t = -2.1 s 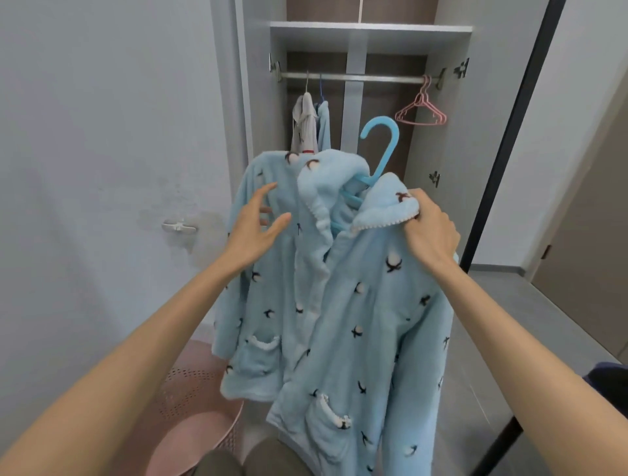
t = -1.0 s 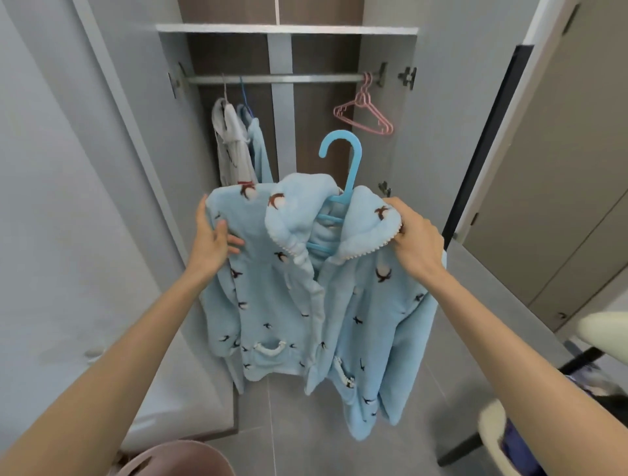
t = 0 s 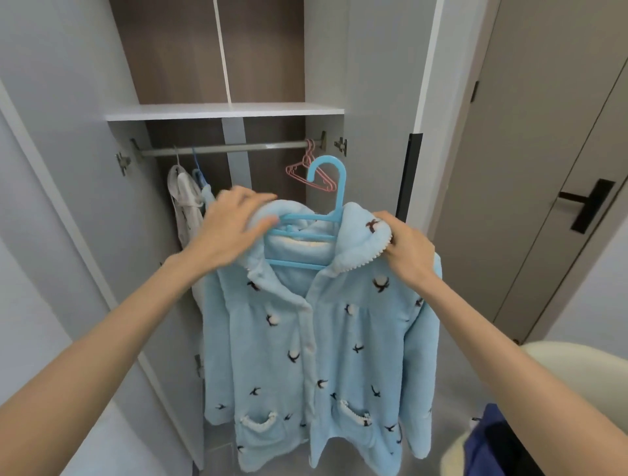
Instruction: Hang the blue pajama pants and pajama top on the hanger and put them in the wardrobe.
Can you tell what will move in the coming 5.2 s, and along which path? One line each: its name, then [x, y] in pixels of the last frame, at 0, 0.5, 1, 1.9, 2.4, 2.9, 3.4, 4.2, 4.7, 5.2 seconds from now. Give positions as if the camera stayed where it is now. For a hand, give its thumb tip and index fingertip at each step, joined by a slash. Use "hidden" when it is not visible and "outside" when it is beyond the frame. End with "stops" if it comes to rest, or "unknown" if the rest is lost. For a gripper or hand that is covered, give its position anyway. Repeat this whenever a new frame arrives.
light blue pajama top on hanger: [319, 329] [319, 344] [287, 346] [311, 352] [295, 355] [299, 322] [277, 280] [269, 272] [264, 268] [253, 256]
left hand: [273, 213]/[272, 195] [307, 237]/[297, 243] [280, 228]/[276, 241] [295, 240]/[301, 259] [300, 251]/[305, 261] [252, 219]/[252, 231] [246, 192]/[256, 200] [260, 212]/[266, 199] [258, 202]/[255, 203] [252, 198]/[250, 201]
right hand: [377, 232]/[365, 220] [372, 249]/[370, 230] [403, 257]/[403, 273] [375, 248]/[357, 228] [340, 274]/[339, 258] [306, 238]/[315, 239] [308, 224]/[309, 222] [284, 199]/[292, 200] [318, 208]/[322, 223] [309, 207]/[308, 207]

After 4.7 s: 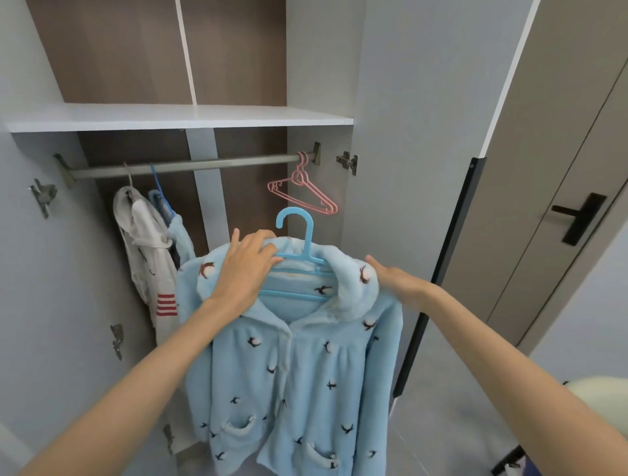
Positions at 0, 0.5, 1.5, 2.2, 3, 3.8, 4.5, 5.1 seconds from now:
light blue pajama top on hanger: [292, 353] [279, 339] [293, 327] [286, 265] [254, 254] [225, 264] [239, 267] [240, 256]
light blue pajama pants on hanger: [181, 238] [181, 238] [181, 238] [181, 238] [181, 238] [194, 266] [199, 283] [189, 270]
left hand: [276, 256]/[270, 256] [266, 251]/[261, 253] [278, 222]/[276, 210] [248, 175]/[240, 175] [221, 191]/[217, 182] [180, 208]/[162, 190] [186, 210]/[179, 186] [218, 175]/[218, 165]
right hand: [361, 260]/[358, 275] [348, 258]/[350, 261] [304, 237]/[316, 241] [282, 192]/[292, 195] [235, 181]/[240, 184] [202, 191]/[205, 185] [223, 190]/[220, 177] [275, 175]/[274, 170]

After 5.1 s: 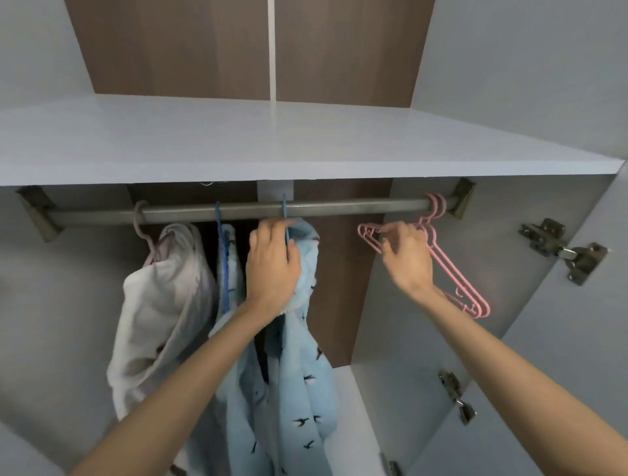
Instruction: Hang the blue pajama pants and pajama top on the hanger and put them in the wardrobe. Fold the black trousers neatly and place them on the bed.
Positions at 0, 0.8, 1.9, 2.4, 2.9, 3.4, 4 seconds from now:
bunch of pink hangers: [439, 260] [418, 258] [428, 258] stops
left hand: [287, 242]/[291, 222] [353, 235]/[353, 205] outside unknown
right hand: [388, 242]/[386, 231] [440, 273]/[441, 252] outside unknown

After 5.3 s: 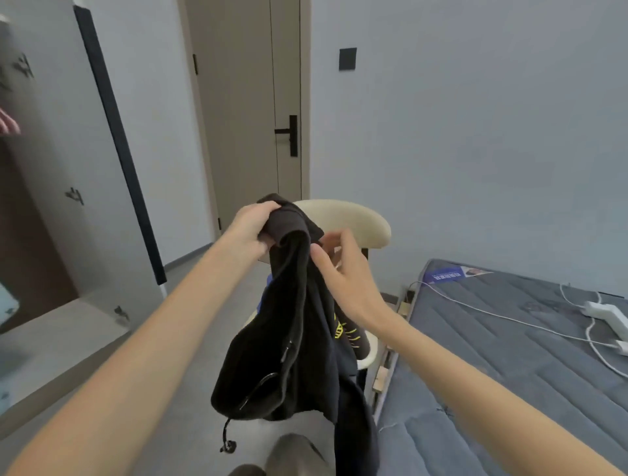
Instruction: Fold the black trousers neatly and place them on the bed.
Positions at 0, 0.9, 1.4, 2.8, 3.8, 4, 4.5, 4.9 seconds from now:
black trousers with yellow print: [294, 334] [211, 335] [255, 313] [210, 361] [257, 348] [255, 350] [267, 332] [255, 356]
left hand: [280, 208]/[282, 206] [95, 183]/[74, 200] [209, 280]/[198, 250] [182, 242]/[173, 246] [199, 314]/[204, 309] [218, 348]/[207, 315] [233, 340]/[208, 316] [161, 315]/[179, 308]
right hand: [311, 246]/[319, 243] [257, 242]/[256, 234] [235, 203]/[227, 193] [273, 298]/[270, 296] [294, 238]/[294, 234] [290, 235]/[285, 235] [282, 222]/[277, 228] [297, 272]/[294, 274]

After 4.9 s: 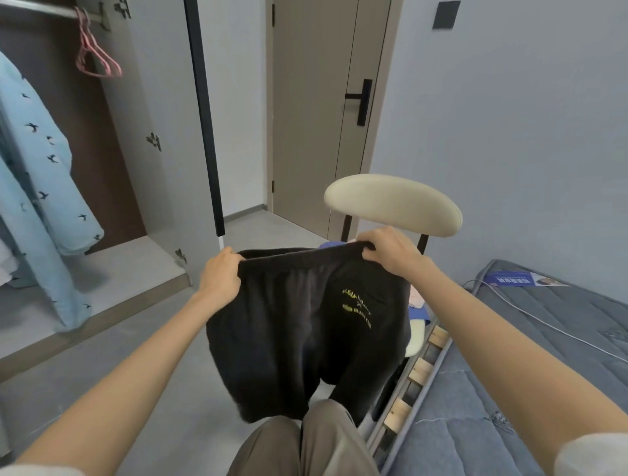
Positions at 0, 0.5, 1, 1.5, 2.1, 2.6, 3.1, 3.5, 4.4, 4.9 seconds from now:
black trousers with yellow print: [309, 324] [301, 321] [308, 321] [315, 307] [315, 316] [317, 338] [314, 328] [301, 307] [305, 319] [280, 330]
left hand: [230, 268]/[246, 264] [254, 234]/[246, 250] [262, 246]/[256, 258] [308, 227]/[307, 237] [316, 230]/[310, 239] [327, 245]/[329, 256] [291, 254]/[290, 213] [254, 239]/[251, 218] [280, 250]/[267, 246] [282, 231]/[271, 234]
right hand: [365, 249]/[361, 251] [352, 238]/[358, 248] [348, 249]/[352, 258] [314, 217]/[321, 225] [331, 219]/[326, 224] [318, 284]/[327, 241] [337, 259]/[326, 238] [327, 226]/[312, 206] [343, 235]/[339, 235] [345, 266]/[338, 238]

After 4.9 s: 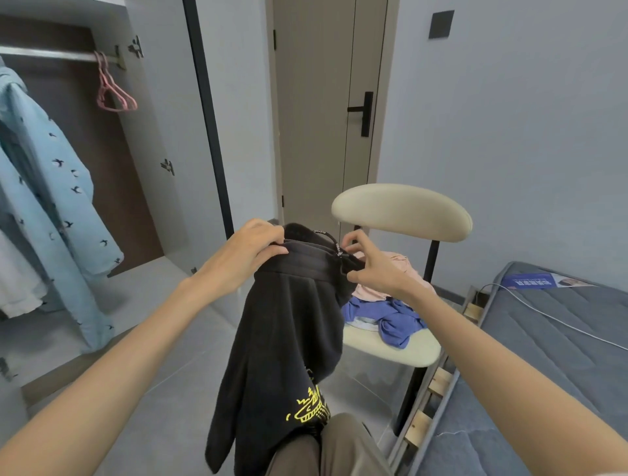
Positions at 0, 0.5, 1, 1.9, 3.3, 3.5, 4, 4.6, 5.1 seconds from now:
black trousers with yellow print: [289, 343] [273, 344] [278, 346] [261, 374] [326, 335] [330, 337] [352, 313] [374, 246] [565, 450]
left hand: [286, 247]/[277, 251] [270, 242]/[269, 242] [261, 254]/[253, 258] [259, 280]/[253, 286] [262, 282]/[257, 279] [281, 280]/[279, 246] [324, 223]/[307, 220] [392, 147]/[381, 156] outside
right hand: [351, 277]/[343, 250] [305, 286]/[307, 243] [315, 260]/[327, 259] [298, 344]/[296, 320] [336, 254]/[330, 250] [352, 254]/[341, 250] [398, 225]/[379, 226] [445, 161]/[446, 167] outside

